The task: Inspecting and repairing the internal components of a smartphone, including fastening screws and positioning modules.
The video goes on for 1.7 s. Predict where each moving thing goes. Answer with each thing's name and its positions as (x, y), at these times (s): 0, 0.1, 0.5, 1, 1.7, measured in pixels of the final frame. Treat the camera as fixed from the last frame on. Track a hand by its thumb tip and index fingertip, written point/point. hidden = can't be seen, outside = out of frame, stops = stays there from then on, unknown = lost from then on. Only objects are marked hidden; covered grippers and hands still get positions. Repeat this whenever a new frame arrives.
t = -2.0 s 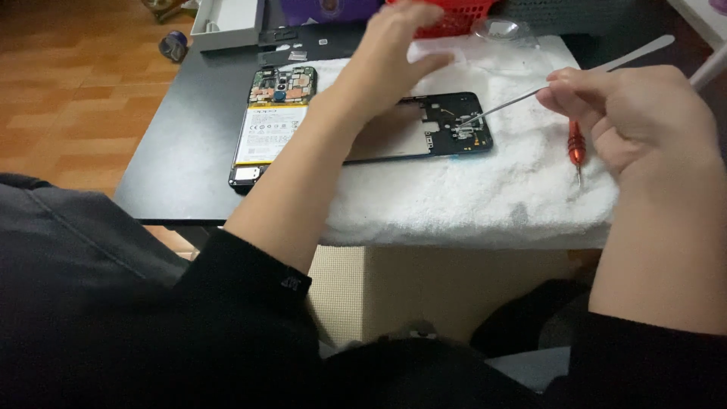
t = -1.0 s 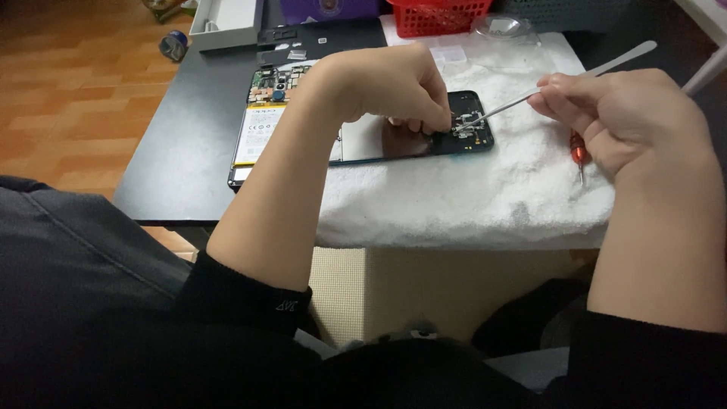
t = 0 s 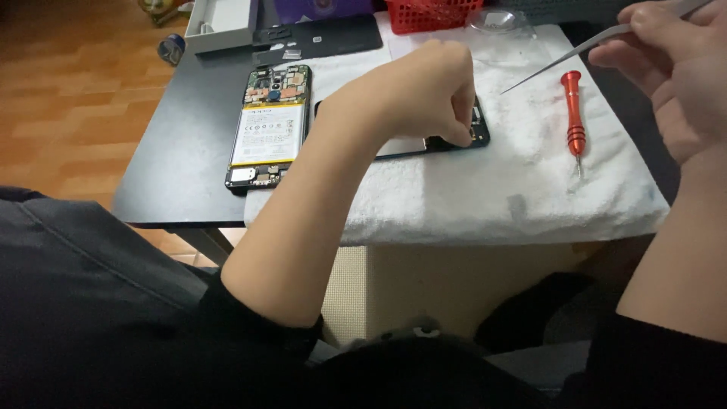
silver tweezers: (619, 33) (620, 32) (618, 31) (639, 11) outside
left hand: (456, 141)/(453, 143) (462, 139)/(455, 139) (448, 139)/(446, 147) (455, 126)/(426, 138) (418, 1)/(430, 5)
right hand: (638, 14)/(621, 19) (642, 17)/(623, 23) (638, 15)/(617, 17) (643, 7)/(657, 2) outside

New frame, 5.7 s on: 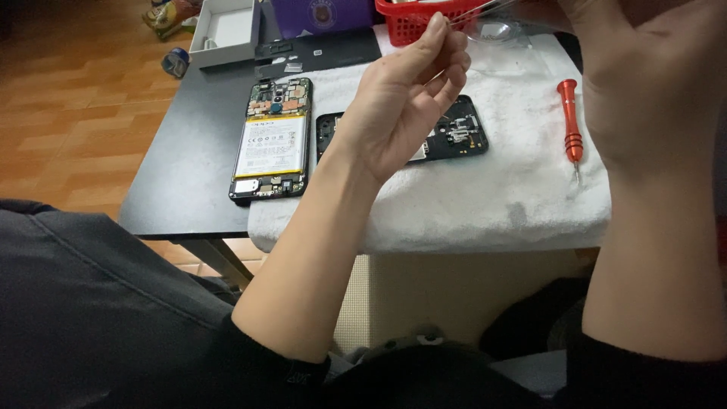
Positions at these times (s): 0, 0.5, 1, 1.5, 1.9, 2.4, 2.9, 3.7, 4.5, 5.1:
silver tweezers: hidden hidden (533, 7) (503, 64) (496, 65) (492, 70) (499, 76) (515, 129) stops
red screwdriver: (570, 127) (570, 127) (570, 127) (570, 127) (570, 127) (570, 127) (570, 127) (570, 127) (489, 62) (485, 61)
left hand: (438, 27)/(454, 35) (443, 30)/(456, 43) (423, 24)/(440, 38) (434, 130)/(428, 134) (438, 129)/(427, 135) (445, 137)/(429, 137) (445, 138)/(426, 132) (443, 137)/(425, 133) (441, 138)/(428, 133) (438, 140)/(427, 134)

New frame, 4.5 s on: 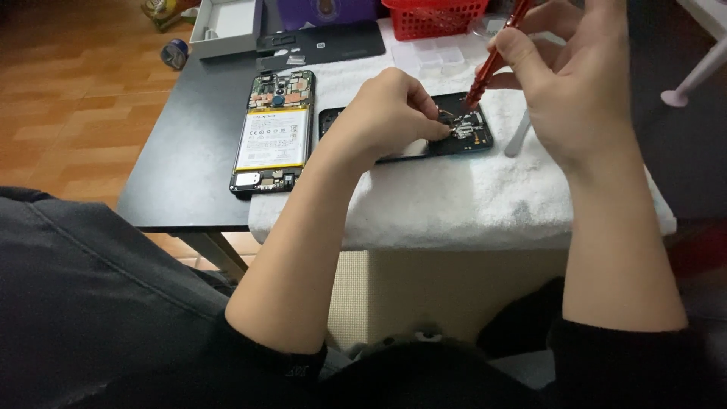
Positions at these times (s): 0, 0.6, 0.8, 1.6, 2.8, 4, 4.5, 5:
red screwdriver: (495, 55) (489, 52) (489, 53) (475, 54) (437, 29) (433, 25) (445, 27) (442, 33)
right hand: (503, 30)/outside (494, 32)/outside (491, 32)/outside (462, 63)/outside (435, 43)/outside (447, 48)/outside (451, 50)/outside (442, 48)/outside

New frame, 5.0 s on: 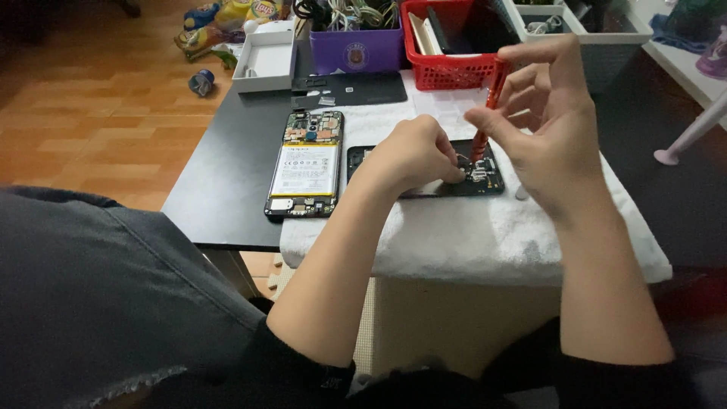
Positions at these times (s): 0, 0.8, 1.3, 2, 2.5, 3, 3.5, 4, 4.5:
right hand: (468, 107)/(508, 55) (466, 111)/(510, 58) (497, 101)/(516, 65) (484, 99)/(524, 61) (495, 108)/(516, 64) (480, 112)/(512, 64) (477, 105)/(519, 61) (480, 116)/(510, 68) (470, 113)/(500, 68)

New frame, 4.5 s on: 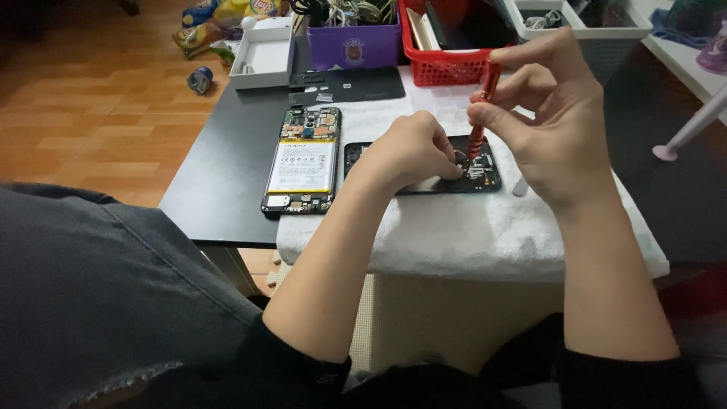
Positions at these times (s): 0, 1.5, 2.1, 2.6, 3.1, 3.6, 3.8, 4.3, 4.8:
red screwdriver: (483, 110) (615, 120) (593, 173) (590, 176) (578, 188) stops
black phone back frame: (423, 169) (423, 169) (424, 175) (425, 173) (446, 132) (482, 118) (488, 114) (486, 108) (491, 107)
left hand: (456, 175)/(450, 170) (448, 213)/(425, 130) (441, 212)/(406, 165) (446, 211)/(405, 161) (476, 168)/(412, 78) (483, 110)/(444, 95) (467, 101)/(469, 106) (459, 80)/(469, 103) (463, 71)/(466, 85)
right hand: (466, 108)/(496, 62) (613, 97)/(652, 72) (585, 158)/(599, 136) (581, 157)/(596, 132) (581, 108)/(577, 107) (505, 105)/(497, 100) (515, 100)/(502, 94) (513, 92)/(502, 85) (515, 84)/(506, 87)

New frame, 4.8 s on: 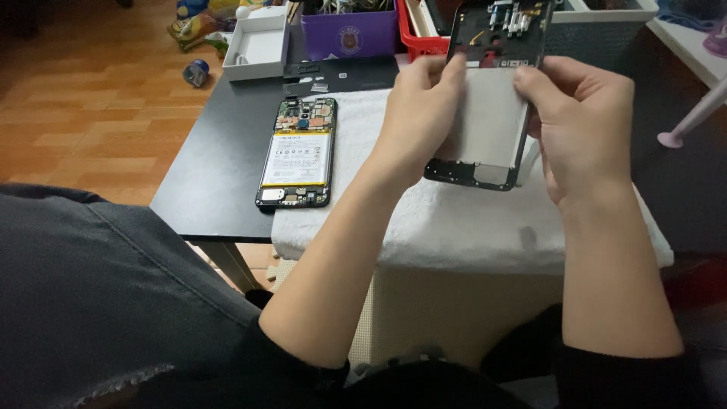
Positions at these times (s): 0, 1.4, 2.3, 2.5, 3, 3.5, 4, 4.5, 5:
black phone back frame: (491, 93) (472, 109) (459, 129) (458, 132) (459, 129) (423, 159) (434, 190) stops
small black module: hidden hidden (517, 73) (520, 75) (528, 59) (527, 87) (489, 72) (485, 61) (497, 60)
left hand: (461, 56)/(465, 70) (494, 69)/(494, 73) (492, 95)/(491, 98) (491, 101)/(490, 95) (484, 85)/(484, 80) (409, 132)/(393, 105) (467, 47)/(467, 106) (481, 43)/(457, 94) (495, 42)/(487, 98)
right hand: (516, 68)/(506, 72) (527, 41)/(533, 31) (505, 91)/(523, 69) (504, 96)/(523, 72) (523, 63)/(543, 55) (530, 63)/(526, 72) (500, 77)/(496, 58) (498, 69)/(495, 50) (502, 67)/(491, 49)

